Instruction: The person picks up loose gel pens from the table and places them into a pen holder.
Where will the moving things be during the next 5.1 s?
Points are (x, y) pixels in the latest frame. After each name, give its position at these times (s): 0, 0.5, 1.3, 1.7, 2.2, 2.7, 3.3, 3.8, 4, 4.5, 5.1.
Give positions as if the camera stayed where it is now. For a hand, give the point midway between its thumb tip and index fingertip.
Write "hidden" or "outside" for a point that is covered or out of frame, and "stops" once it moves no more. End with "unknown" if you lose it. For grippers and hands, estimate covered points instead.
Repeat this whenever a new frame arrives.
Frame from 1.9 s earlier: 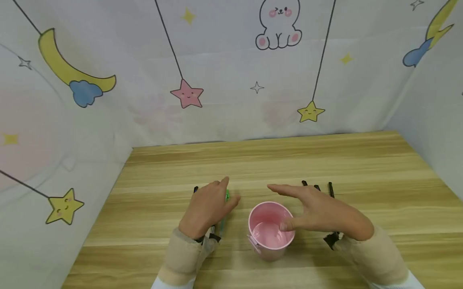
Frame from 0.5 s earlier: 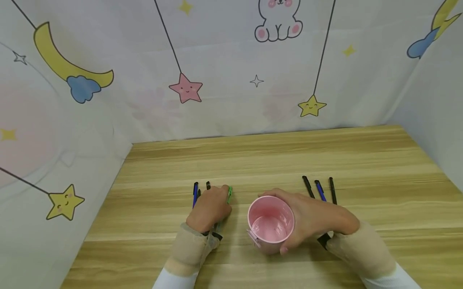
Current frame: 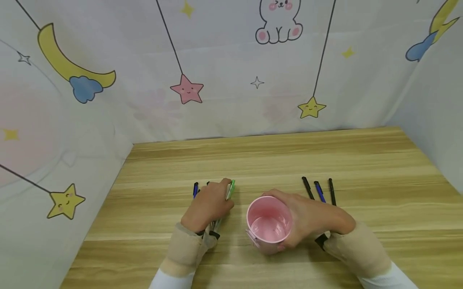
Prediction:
green-capped gel pen: (225, 201) (230, 191) (233, 186) (235, 184) (237, 182) (239, 180) (242, 179) (241, 178) (242, 180) (246, 178) (250, 179)
left hand: (225, 190) (229, 181) (232, 175) (234, 174) (234, 172) (236, 170) (239, 169) (238, 167) (240, 166) (241, 167) (245, 172)

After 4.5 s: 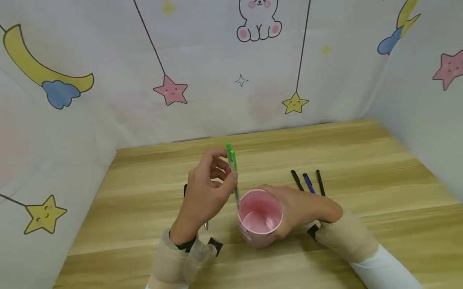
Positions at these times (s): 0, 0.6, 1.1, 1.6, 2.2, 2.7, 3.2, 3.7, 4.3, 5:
green-capped gel pen: (234, 177) (239, 178) (236, 186) (242, 192) (246, 199) (253, 210) stops
left hand: (229, 166) (234, 171) (234, 174) (237, 179) (243, 188) (246, 191) (245, 190) (244, 189) (242, 187) (238, 185)

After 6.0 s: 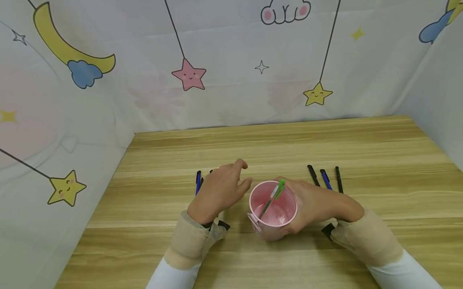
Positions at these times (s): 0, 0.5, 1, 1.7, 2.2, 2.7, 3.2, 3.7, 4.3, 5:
black gel pen with white label: (213, 179) (213, 179) (213, 179) (213, 179) (213, 179) (213, 179) (216, 194) (220, 185) (221, 186) (227, 180)
left hand: (244, 173) (242, 173) (235, 174) (226, 177) (222, 180) (217, 186) (213, 188) (214, 186) (217, 180) (221, 176)

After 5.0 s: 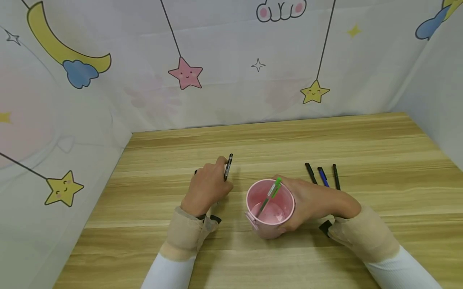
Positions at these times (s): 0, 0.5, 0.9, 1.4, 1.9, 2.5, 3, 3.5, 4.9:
black gel pen with white label: (226, 176) (227, 173) (232, 170) (235, 166) (238, 163) (241, 161) (244, 159) (252, 158) (262, 170)
left hand: (220, 174) (224, 167) (226, 164) (230, 161) (233, 158) (237, 156) (239, 154) (248, 154) (258, 165)

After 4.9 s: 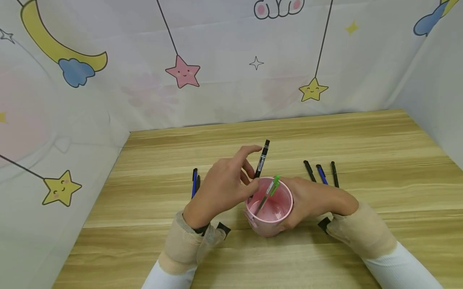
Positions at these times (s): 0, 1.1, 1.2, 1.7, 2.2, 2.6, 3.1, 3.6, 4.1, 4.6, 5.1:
black gel pen with white label: (259, 169) (265, 215) stops
left hand: (255, 165) (251, 171) (250, 171) (244, 168) (238, 167) (233, 167) (224, 166) (221, 167) (214, 165) (207, 168) (202, 170)

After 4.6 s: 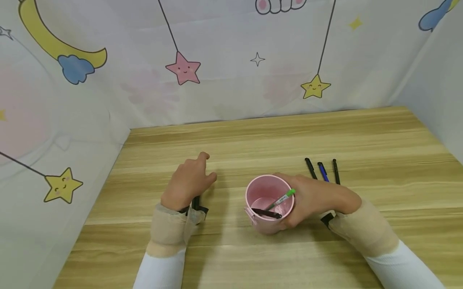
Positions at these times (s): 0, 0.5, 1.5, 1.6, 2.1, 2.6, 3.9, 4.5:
black gel pen: (198, 201) (198, 201) (199, 198) (204, 198) (216, 188) (221, 186) (226, 171) (227, 169)
blue gel pen: (194, 203) (194, 203) (194, 203) (194, 203) (193, 192) (182, 179) stops
left hand: (208, 166) (202, 168) (197, 186) (198, 186) (210, 188) (217, 186) (225, 168) (227, 163)

